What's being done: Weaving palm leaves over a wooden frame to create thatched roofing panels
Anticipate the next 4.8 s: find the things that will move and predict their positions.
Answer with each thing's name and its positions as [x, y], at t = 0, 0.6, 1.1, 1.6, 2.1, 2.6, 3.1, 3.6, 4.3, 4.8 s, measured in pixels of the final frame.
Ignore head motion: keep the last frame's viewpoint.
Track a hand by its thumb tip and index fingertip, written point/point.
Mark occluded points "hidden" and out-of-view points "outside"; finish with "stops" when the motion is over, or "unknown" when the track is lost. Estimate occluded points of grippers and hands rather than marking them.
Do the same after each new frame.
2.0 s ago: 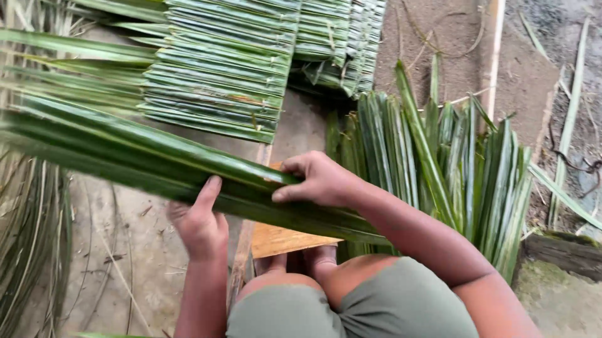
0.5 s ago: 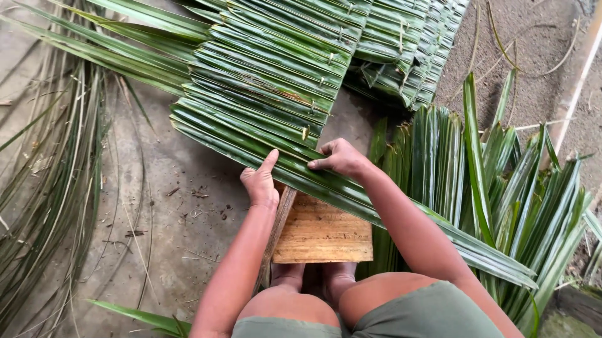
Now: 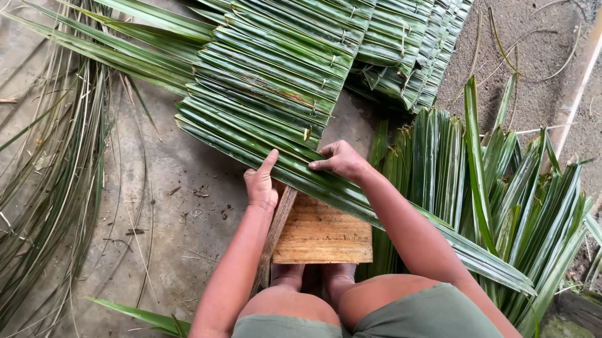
long green palm leaf: [325, 192] [325, 192] [322, 188] [324, 189] [316, 191] [316, 189] [325, 193] [337, 193] [359, 171] [377, 185]
split green palm leaf: [301, 159] [305, 159] [305, 158] [306, 159] [308, 158] [312, 157] [318, 164] [329, 162] [349, 141] [345, 139]
palm thatch panel on a wooden slat: [280, 68] [280, 68] [280, 68] [280, 68] [280, 68] [280, 68] [280, 68] [310, 36] [313, 41] [313, 41]
left hand: [276, 155]/[268, 160] [270, 154]/[267, 163] [285, 153]/[270, 149] [280, 157]/[266, 155] [284, 151]/[269, 149] [283, 149]/[269, 145] [282, 153]/[267, 151] [299, 158]/[280, 161] [321, 133]/[304, 137] [320, 136]/[301, 142]
right hand: [306, 170]/[310, 166] [313, 170]/[316, 165] [313, 169]/[318, 164] [323, 152]/[329, 137] [322, 171]/[321, 165] [350, 170]/[349, 167] [330, 132]/[325, 136] [325, 120]/[332, 104] [359, 146]/[362, 138] [335, 161]/[361, 136]

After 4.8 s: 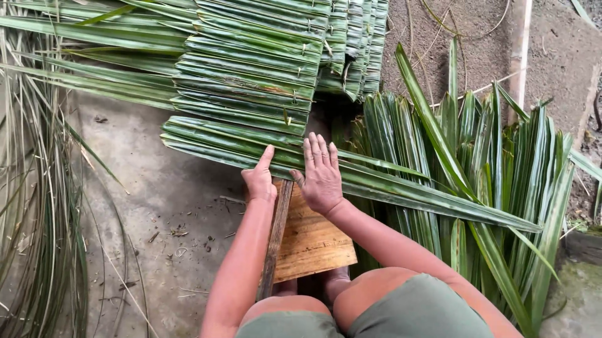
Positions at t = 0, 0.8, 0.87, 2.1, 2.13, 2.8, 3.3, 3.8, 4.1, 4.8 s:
long green palm leaf: [339, 182] [324, 175] [320, 176] [284, 183] [283, 183] [334, 123] [303, 200] stops
split green palm leaf: [296, 146] [304, 149] [305, 154] [493, 180] [492, 179] hidden hidden hidden hidden hidden
dark green palm leaf: hidden hidden hidden hidden hidden hidden hidden [416, 180] [425, 186] [435, 188]
left hand: [272, 150]/[260, 159] [271, 141]/[259, 146] [269, 141]/[258, 146] [232, 157]/[231, 157] [227, 157]/[227, 157] [220, 149]/[222, 148] [275, 167]/[266, 164] [267, 163]/[265, 167] stops
right hand: [289, 171]/[307, 140] [299, 168]/[314, 135] [306, 170]/[318, 147] [504, 257]/[514, 262] [504, 256]/[517, 258] [542, 233]/[542, 227] [475, 203]/[469, 193] [425, 181]/[430, 186] [421, 190]/[432, 190] [427, 189]/[439, 175]

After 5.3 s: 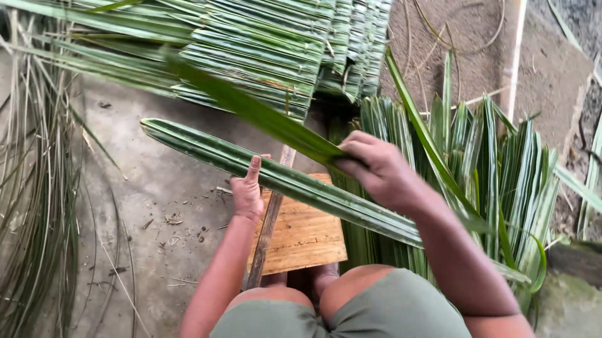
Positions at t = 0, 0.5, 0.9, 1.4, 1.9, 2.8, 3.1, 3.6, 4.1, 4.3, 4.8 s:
long green palm leaf: [310, 192] [312, 199] [308, 199] [304, 201] [306, 199] [323, 170] [323, 168] [322, 167] [313, 166] [307, 158] [301, 161]
dark green palm leaf: [315, 146] [294, 172] [293, 176] [290, 178] [291, 177] [314, 153] [314, 151] [314, 151] [308, 149] [303, 143] [300, 147]
left hand: [259, 155]/[264, 157] [265, 160]/[256, 153] [272, 161]/[263, 155] [268, 161]/[266, 159] [266, 161]/[262, 158] [263, 138]/[258, 144] [265, 132]/[258, 139] [281, 134]/[266, 136] [273, 140]/[259, 140] [273, 142]/[259, 143] [275, 138]/[262, 138]
right hand: [339, 163]/[333, 160] [280, 169]/[280, 161] [276, 166]/[278, 158] [272, 171]/[276, 163] [272, 169]/[279, 160] [305, 151]/[306, 144] [305, 149]/[306, 140] [305, 148]/[306, 139] [304, 158]/[305, 143] [301, 163]/[306, 148] [295, 148]/[308, 152]

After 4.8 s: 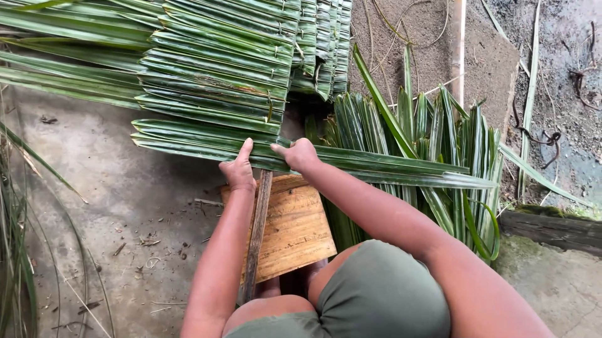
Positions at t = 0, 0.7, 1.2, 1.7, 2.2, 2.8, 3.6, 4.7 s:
long green palm leaf: [282, 160] [262, 156] [215, 152] [196, 150] [197, 156] [200, 156] [202, 148] [203, 147]
dark green palm leaf: [280, 146] [262, 136] [214, 128] [200, 127] [204, 137] [205, 133] [208, 126] [208, 122]
left hand: [254, 139]/[240, 140] [252, 141]/[247, 156] [162, 128]/[131, 146] [255, 132]/[241, 139] [251, 131]/[241, 142] [259, 134]/[245, 142] [259, 131]/[253, 142] [263, 132]/[255, 139]
right hand: [275, 147]/[287, 151] [259, 144]/[263, 141] [253, 142]/[257, 139] [254, 143]/[259, 140] [255, 135]/[258, 136] [267, 131]/[269, 136] [271, 147]/[267, 157] [279, 137]/[273, 138]

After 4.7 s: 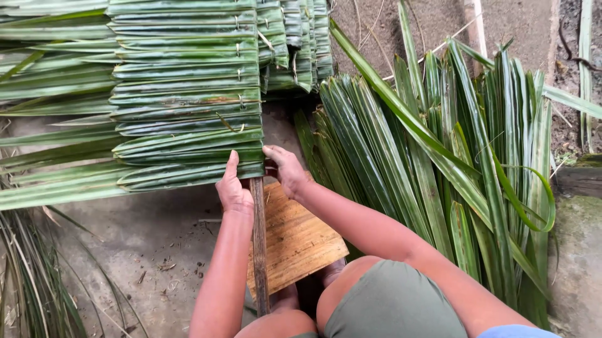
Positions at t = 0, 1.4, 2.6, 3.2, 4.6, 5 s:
long green palm leaf: [183, 177] [187, 179] [187, 171] [189, 174] [176, 167] [177, 168]
left hand: [239, 148]/[236, 154] [237, 150]/[230, 157] [244, 139]/[240, 152] [243, 150]/[242, 163] [232, 137]/[223, 142] [233, 141]/[228, 146]
right hand: [260, 147]/[257, 148] [258, 151]/[255, 141] [263, 148]/[263, 152] [262, 176]/[274, 141] [242, 138]/[245, 136] [236, 136]/[243, 133]

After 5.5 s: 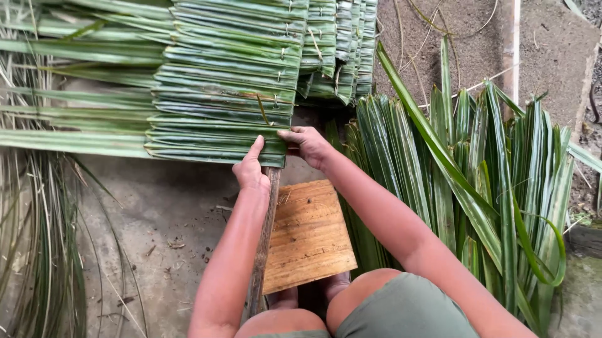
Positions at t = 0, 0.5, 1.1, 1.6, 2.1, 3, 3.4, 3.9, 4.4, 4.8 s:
palm thatch panel on a wooden slat: [232, 61] [232, 61] [234, 66] [231, 80] [228, 86] stops
thin pale stitching strip: [263, 110] [263, 110] [264, 112] [271, 128] [267, 134] [264, 138] [268, 131] [266, 128] [266, 131] [265, 134]
right hand: [274, 133]/[276, 131] [268, 130]/[271, 131] [272, 96]/[257, 94] [277, 127]/[277, 123] [276, 134]/[276, 130] [266, 133]/[272, 133] [273, 143]/[275, 135] [269, 139]/[272, 134] [269, 143]/[266, 144] [270, 154]/[266, 157]

